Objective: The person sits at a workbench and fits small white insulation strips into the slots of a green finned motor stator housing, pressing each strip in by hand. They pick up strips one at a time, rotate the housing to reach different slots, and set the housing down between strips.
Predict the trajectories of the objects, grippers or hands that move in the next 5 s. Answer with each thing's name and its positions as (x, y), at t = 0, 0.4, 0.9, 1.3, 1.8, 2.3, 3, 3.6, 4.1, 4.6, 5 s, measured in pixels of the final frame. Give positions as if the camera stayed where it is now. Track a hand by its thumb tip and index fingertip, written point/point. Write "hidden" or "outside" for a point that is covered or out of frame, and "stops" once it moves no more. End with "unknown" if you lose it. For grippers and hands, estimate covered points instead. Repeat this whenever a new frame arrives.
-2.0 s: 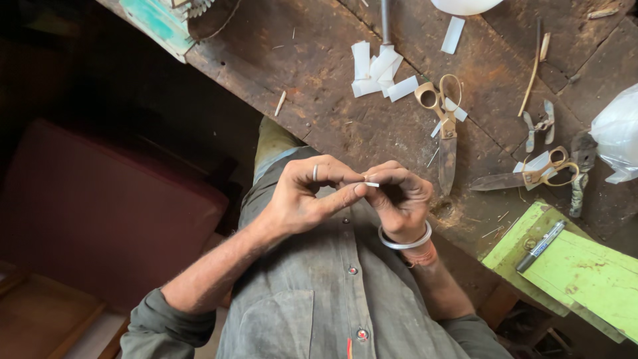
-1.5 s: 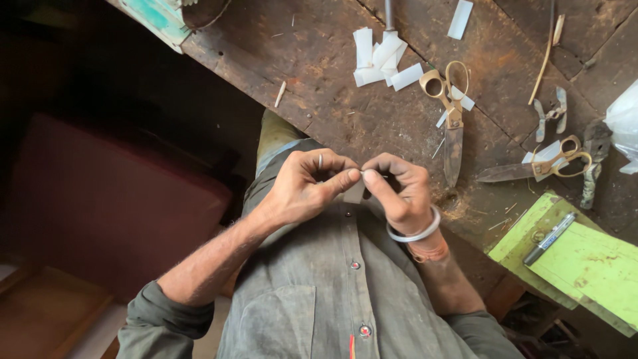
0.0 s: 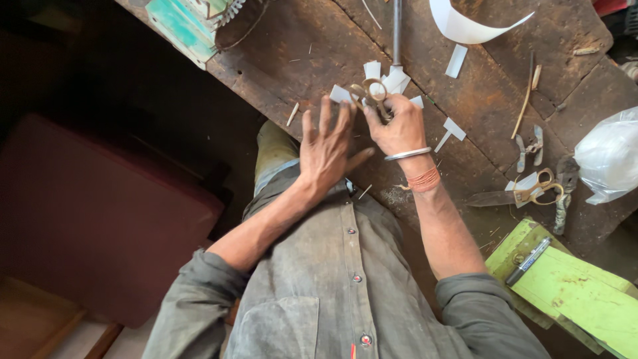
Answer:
brass-handled scissors: (374, 103) (363, 115) (361, 98) (360, 101) (357, 66) (372, 68) (350, 93) (399, 103) (399, 148) stops
small white insulation strip: (341, 96) (342, 100) (340, 96) (342, 90) (341, 86) (354, 91) (348, 99) (352, 87) (360, 106) (316, 121) (318, 117)
left hand: (377, 147)/(355, 94) (365, 156)/(351, 103) (370, 153)/(353, 96) (380, 144)/(354, 86) (378, 132)/(354, 73) (379, 112)/(354, 63) (366, 156)/(347, 96) (360, 90)/(349, 69) (358, 108)/(351, 97) (315, 125)/(311, 118) (326, 128)/(324, 103)
right hand: (362, 104)/(369, 97) (359, 119)/(358, 108) (359, 103)/(355, 88) (362, 94)/(352, 80) (347, 58)/(347, 43) (356, 71)/(366, 59) (348, 94)/(346, 78) (391, 105)/(403, 78) (443, 202)/(466, 179) outside (324, 161)/(311, 129)

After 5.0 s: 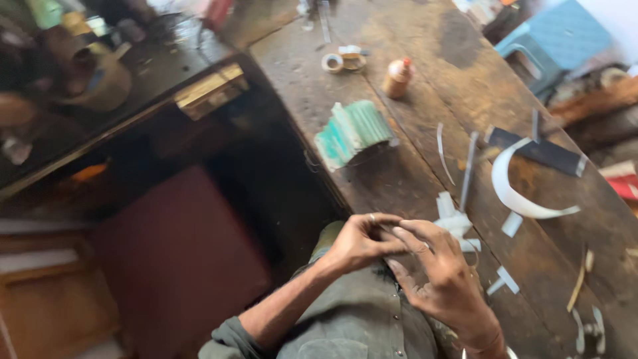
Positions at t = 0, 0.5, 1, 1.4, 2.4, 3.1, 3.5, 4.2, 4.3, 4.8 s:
green finned motor stator housing: (354, 135) (354, 135) (354, 135) (354, 135) (367, 135) (372, 135) stops
small white insulation strip: (397, 232) (396, 289) (380, 297) (390, 249) (365, 168) hidden hidden hidden hidden hidden
left hand: (401, 243)/(405, 224) (379, 290)/(396, 286) (360, 299)/(370, 298) (353, 188)/(330, 133) (361, 173)/(345, 97) (378, 144)/(352, 97) (380, 140)/(354, 95) (385, 137)/(353, 94) stops
right hand: (397, 265)/(399, 232) (397, 303)/(402, 279) (380, 306)/(379, 294) (387, 256)/(392, 245) (356, 165)/(362, 156) stops

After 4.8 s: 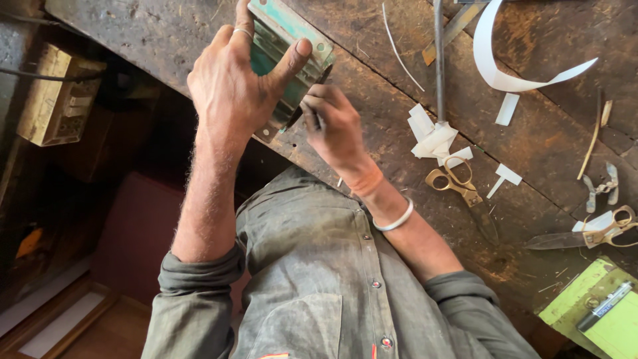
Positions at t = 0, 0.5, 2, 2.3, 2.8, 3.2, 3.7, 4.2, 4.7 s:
green finned motor stator housing: (285, 62) (287, 64) (289, 80) (325, 115) (359, 133) (336, 128) (358, 138) (351, 151) (351, 134)
left hand: (313, 48)/outside (310, 51)/outside (317, 81)/(240, 10) (341, 154)/(323, 101) (386, 180)/(393, 141) (364, 172)/(350, 127) (337, 136)/(324, 126) (323, 146)/(323, 138) (311, 131)/(309, 114)
right hand: (292, 93)/(293, 88) (296, 96)/(296, 87) (308, 81)/(305, 84) (405, 114)/(349, 125) (431, 148)/(398, 144) (421, 146)/(369, 137) (445, 138)/(380, 115) (428, 145)/(393, 128) (432, 123)/(385, 109)

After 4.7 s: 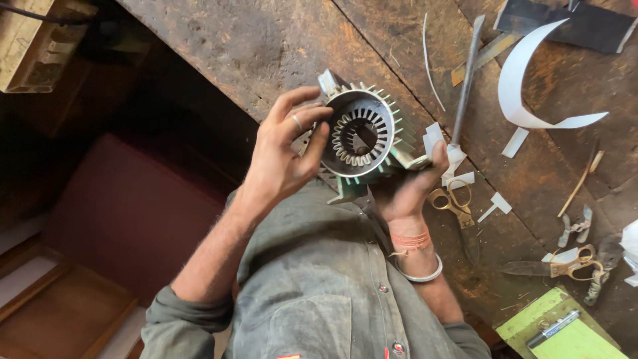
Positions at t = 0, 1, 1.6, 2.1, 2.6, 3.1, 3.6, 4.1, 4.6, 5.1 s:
green finned motor stator housing: (364, 138) (360, 130) (332, 94) (287, 66) (288, 53) (309, 34) (324, 53) stops
small white insulation strip: hidden hidden hidden hidden hidden hidden (448, 146) (414, 196) (385, 239) (369, 257)
left hand: (325, 128)/(327, 111) (357, 173)/(336, 96) (235, 55)/(316, 68) outside outside outside outside/(286, 11) (384, 191)/(388, 165) (370, 232)/(379, 231) (362, 263)/(371, 257)
right hand: (445, 142)/(398, 117) (440, 144)/(377, 121) (369, 117)/(344, 85) (327, 77)/(326, 77) (308, 54)/(293, 67) (415, 127)/(421, 118) (435, 137)/(457, 135) (429, 204)/(433, 197) (385, 239)/(382, 232) (366, 263)/(372, 261)

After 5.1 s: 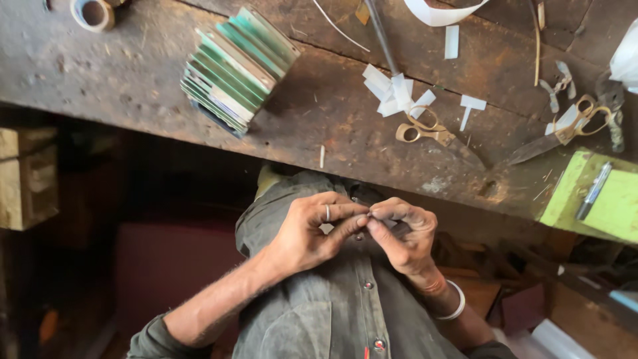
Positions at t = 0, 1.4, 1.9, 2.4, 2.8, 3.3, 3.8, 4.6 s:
brass-handled scissors: (442, 137) (442, 137) (442, 137) (442, 137) (388, 101) (339, 95) (330, 96) (341, 88)
small white insulation strip: (369, 214) (363, 203) (354, 200) (309, 93) (314, 96) (316, 95) (318, 96) (326, 91)
left hand: (362, 223)/(366, 214) (357, 197)/(358, 190) (350, 192)/(349, 187) (331, 109)/(327, 109) (358, 130)/(333, 101) (371, 141)/(330, 95) (372, 139)/(333, 94) (376, 122)/(332, 74)
right hand: (373, 221)/(376, 217) (374, 183)/(367, 186) (359, 184)/(357, 188) (434, 133)/(440, 114) (382, 100)/(389, 76) (339, 96)/(339, 83) (342, 88)/(334, 76) (336, 76)/(340, 64)

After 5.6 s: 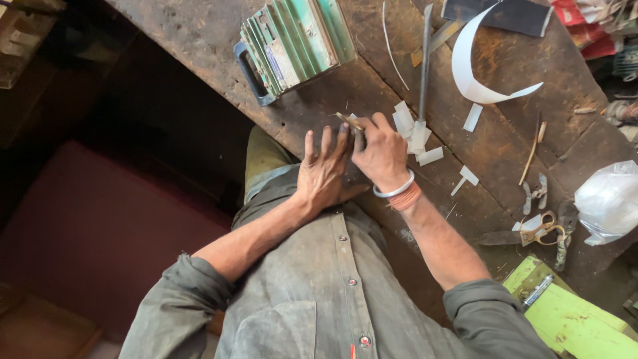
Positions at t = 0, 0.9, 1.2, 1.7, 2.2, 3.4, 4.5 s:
brass-handled scissors: (354, 126) (394, 109) (401, 127) stops
small white insulation strip: (352, 120) (361, 117) (368, 136) (353, 162) (356, 191) (369, 206) (334, 239)
left hand: (370, 186)/(353, 126) (370, 120)/(354, 95) (354, 150)/(363, 134) (349, 179)/(348, 147) (337, 187)/(346, 190) (361, 219)/(363, 204) (336, 226)/(333, 228)
right hand: (354, 128)/(353, 114) (384, 110)/(399, 90) (374, 141)/(369, 134) (361, 159)/(355, 154) (352, 193)/(349, 184) (370, 210)/(379, 200) (348, 227)/(343, 225)

